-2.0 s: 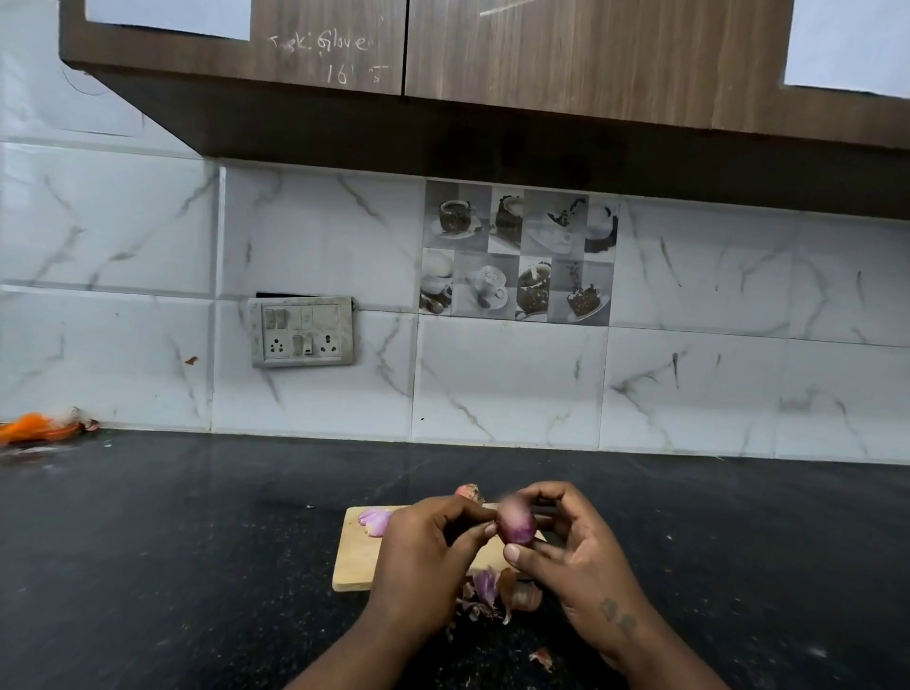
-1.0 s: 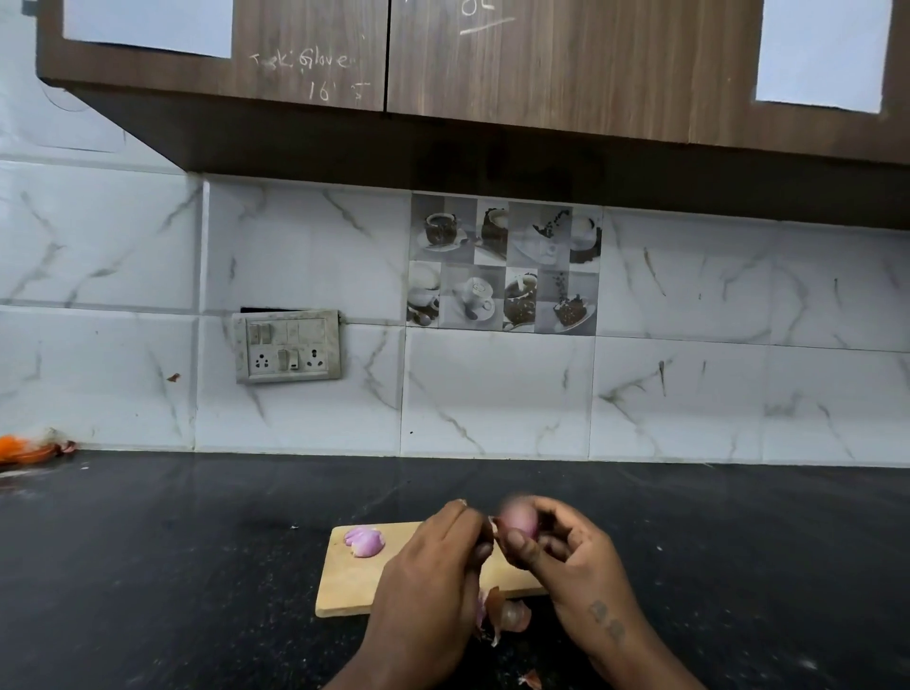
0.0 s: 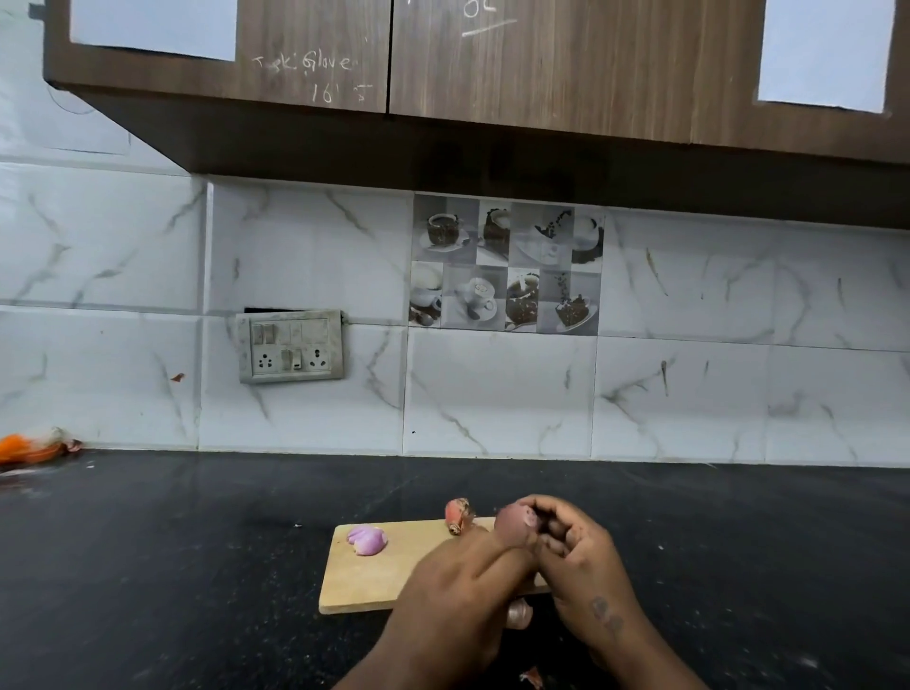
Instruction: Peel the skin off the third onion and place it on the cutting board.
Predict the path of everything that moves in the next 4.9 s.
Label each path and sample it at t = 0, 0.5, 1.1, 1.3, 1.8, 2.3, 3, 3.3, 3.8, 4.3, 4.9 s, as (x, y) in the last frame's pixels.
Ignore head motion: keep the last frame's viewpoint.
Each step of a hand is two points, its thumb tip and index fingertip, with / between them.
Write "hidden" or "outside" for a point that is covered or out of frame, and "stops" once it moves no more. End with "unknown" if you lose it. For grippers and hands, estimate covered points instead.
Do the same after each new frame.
left hand: (517, 562)/(525, 552) (494, 552)/(492, 534) (484, 538)/(489, 532) (488, 545)/(493, 532) (481, 543)/(488, 538) (483, 546)/(479, 550) (480, 540)/(489, 530) (488, 542)/(495, 527) (489, 540)/(494, 526) (480, 536)/(493, 530) (479, 549)/(476, 553)
right hand: (504, 534)/(511, 518) (529, 522)/(514, 488) (501, 552)/(500, 518) (501, 543)/(499, 508) (497, 545)/(498, 512) (502, 538)/(498, 511) (507, 536)/(499, 515) (505, 533)/(501, 512) (506, 525)/(503, 509) (507, 531)/(504, 510) (499, 549)/(503, 512)

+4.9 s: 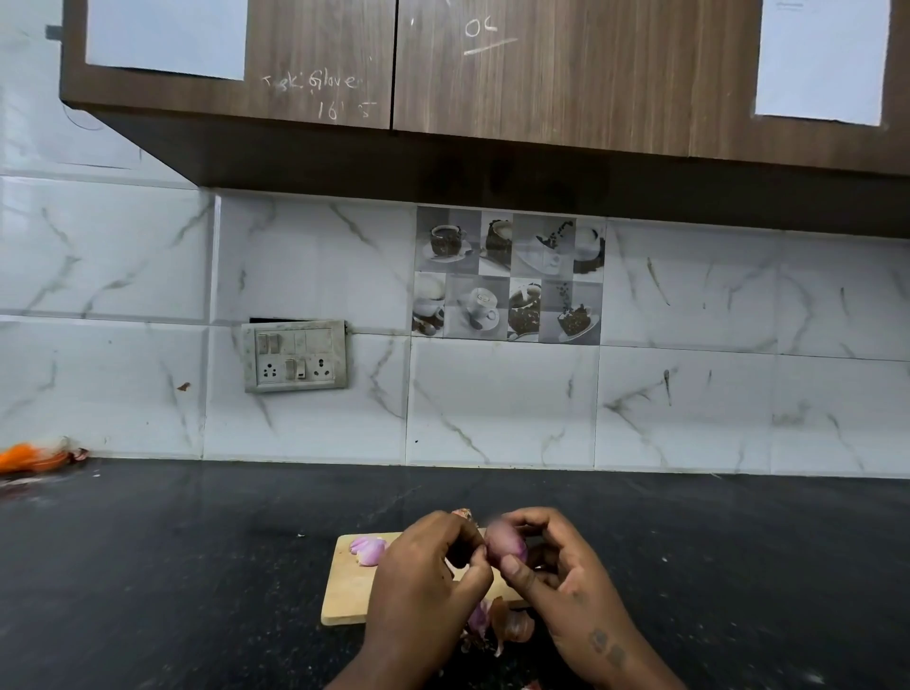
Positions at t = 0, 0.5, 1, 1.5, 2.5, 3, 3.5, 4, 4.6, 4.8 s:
left hand: (481, 561)/(477, 564) (475, 538)/(473, 544) (479, 540)/(487, 543) (460, 536)/(471, 537) (491, 562)/(494, 562) (485, 566)/(469, 570) (465, 544)/(450, 558) (491, 537)/(488, 517) (473, 583)/(488, 560) (499, 560)/(502, 548)
right hand: (500, 560)/(505, 523) (511, 546)/(511, 520) (504, 557)/(505, 524) (511, 544)/(503, 523) (498, 572)/(508, 536) (499, 574)/(509, 536) (518, 549)/(501, 515) (510, 561)/(506, 532) (509, 574)/(513, 536) (501, 579)/(517, 541)

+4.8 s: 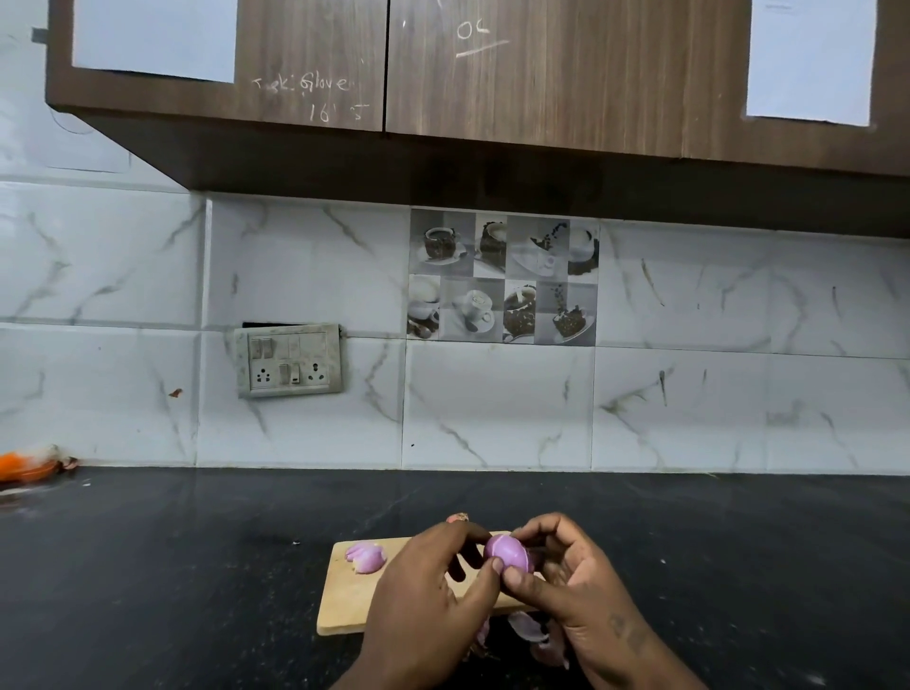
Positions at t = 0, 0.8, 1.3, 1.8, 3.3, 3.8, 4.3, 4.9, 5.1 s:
small red onion: (508, 556) (507, 556) (503, 551) (515, 537) (510, 557) (499, 566) (528, 526) (506, 556) (506, 557)
left hand: (497, 566)/(500, 555) (482, 567)/(477, 573) (450, 542)/(437, 561) (493, 558)/(483, 567) (487, 569)/(493, 551) (465, 558)/(449, 558) (445, 551)/(442, 550) (499, 576)/(491, 562) (483, 564)/(485, 554)
right hand: (500, 586)/(515, 546) (496, 572)/(505, 533) (509, 566)/(495, 536) (521, 544)/(512, 505) (497, 601)/(515, 553) (493, 589)/(499, 542) (542, 556)/(524, 500) (504, 574)/(504, 534) (504, 577)/(503, 537)

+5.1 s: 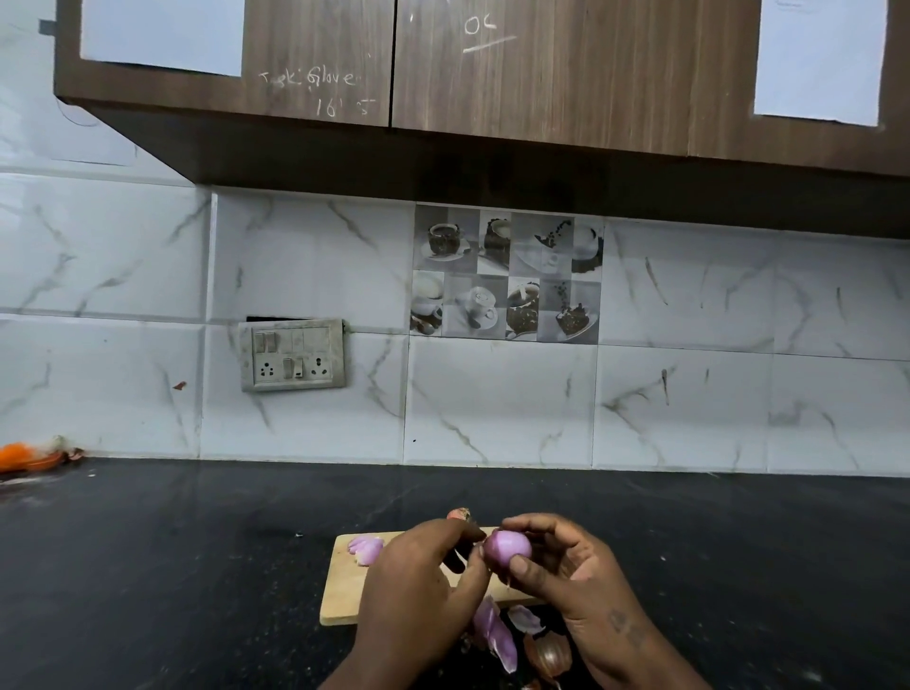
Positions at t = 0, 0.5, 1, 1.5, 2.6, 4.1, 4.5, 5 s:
left hand: (485, 557)/(487, 548) (480, 559)/(491, 548) (474, 548)/(491, 541) (476, 553)/(465, 558) (471, 555)/(473, 559) (461, 539)/(448, 546) (466, 551)/(461, 554) (521, 582)/(506, 537)
right hand: (505, 571)/(505, 532) (506, 567)/(503, 527) (502, 568)/(505, 526) (499, 579)/(501, 536) (511, 557)/(505, 526) (508, 571)/(496, 545) (528, 541)/(504, 523) (517, 537)/(502, 524)

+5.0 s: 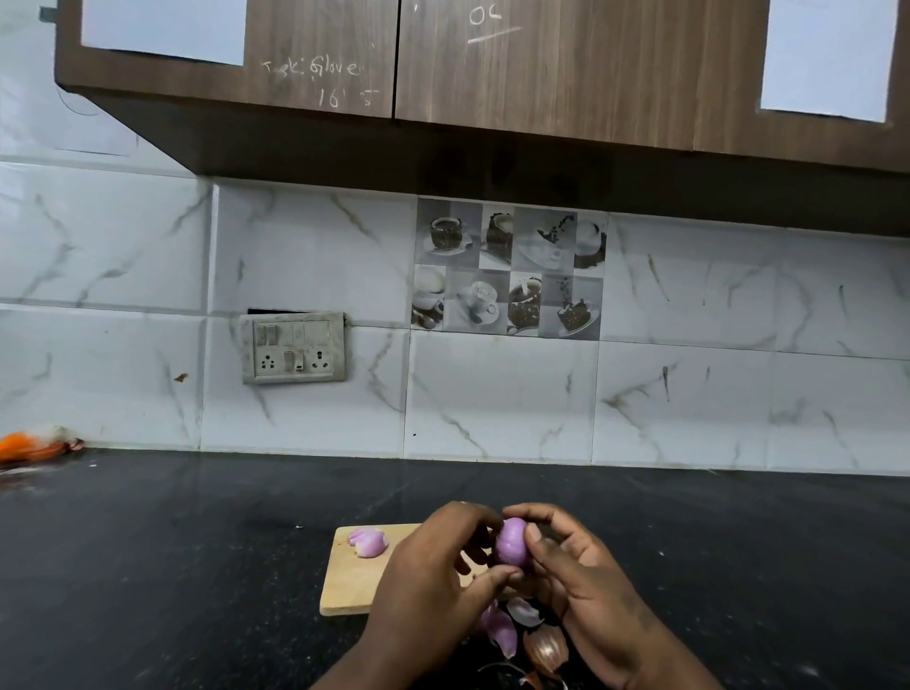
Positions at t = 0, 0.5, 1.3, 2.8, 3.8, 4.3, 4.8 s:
left hand: (521, 574)/(506, 530) (495, 549)/(505, 541) (490, 546)/(501, 542) (474, 550)/(496, 546) (490, 557)/(496, 530) (494, 559)/(499, 545) (496, 560)/(489, 554)
right hand: (517, 529)/(502, 516) (519, 544)/(504, 526) (500, 563)/(500, 516) (498, 572)/(501, 517) (500, 581)/(502, 518) (501, 567)/(504, 516) (502, 564)/(498, 517)

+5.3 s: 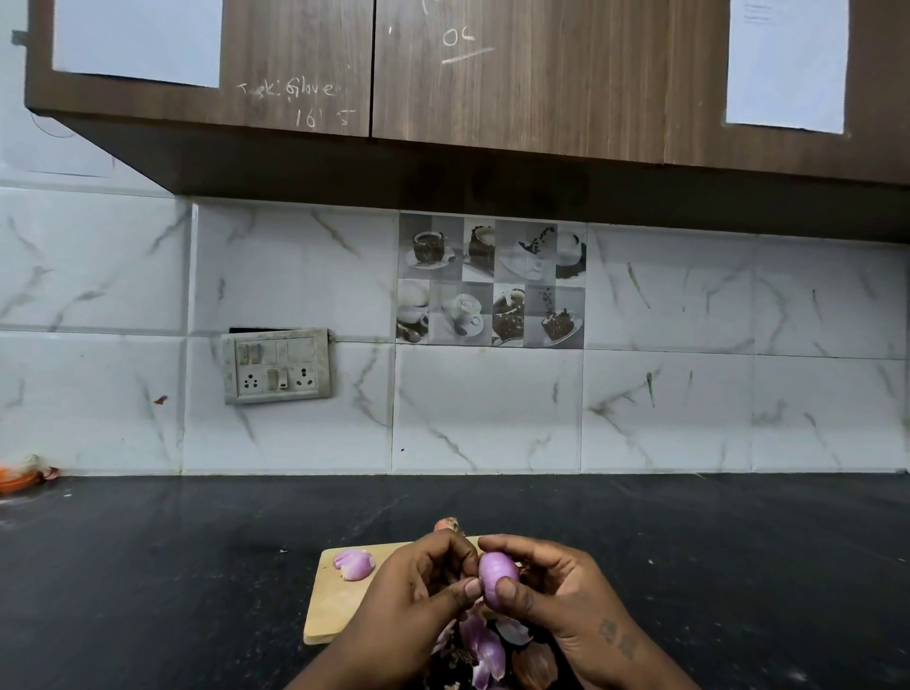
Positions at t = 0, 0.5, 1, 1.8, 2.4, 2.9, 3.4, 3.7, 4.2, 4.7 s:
small red onion: (498, 576) (496, 564) (511, 540) (495, 563) (503, 554) (499, 562) (492, 566) (501, 548) (509, 556) (500, 561)
left hand: (483, 577)/(475, 576) (471, 570)/(466, 570) (473, 566)/(473, 578) (472, 576)/(474, 572) (480, 573)/(460, 581) (472, 574)/(491, 553) (461, 576)/(470, 567) (473, 568)/(485, 553) (474, 563)/(480, 553) (475, 571)/(491, 551)
right hand: (490, 585)/(481, 540) (476, 588)/(484, 536) (502, 563)/(503, 515) (483, 600)/(485, 545) (491, 589)/(497, 532) (491, 599)/(490, 541) (484, 601)/(485, 546) (497, 584)/(496, 526) (495, 583)/(498, 537) (483, 610)/(490, 540)

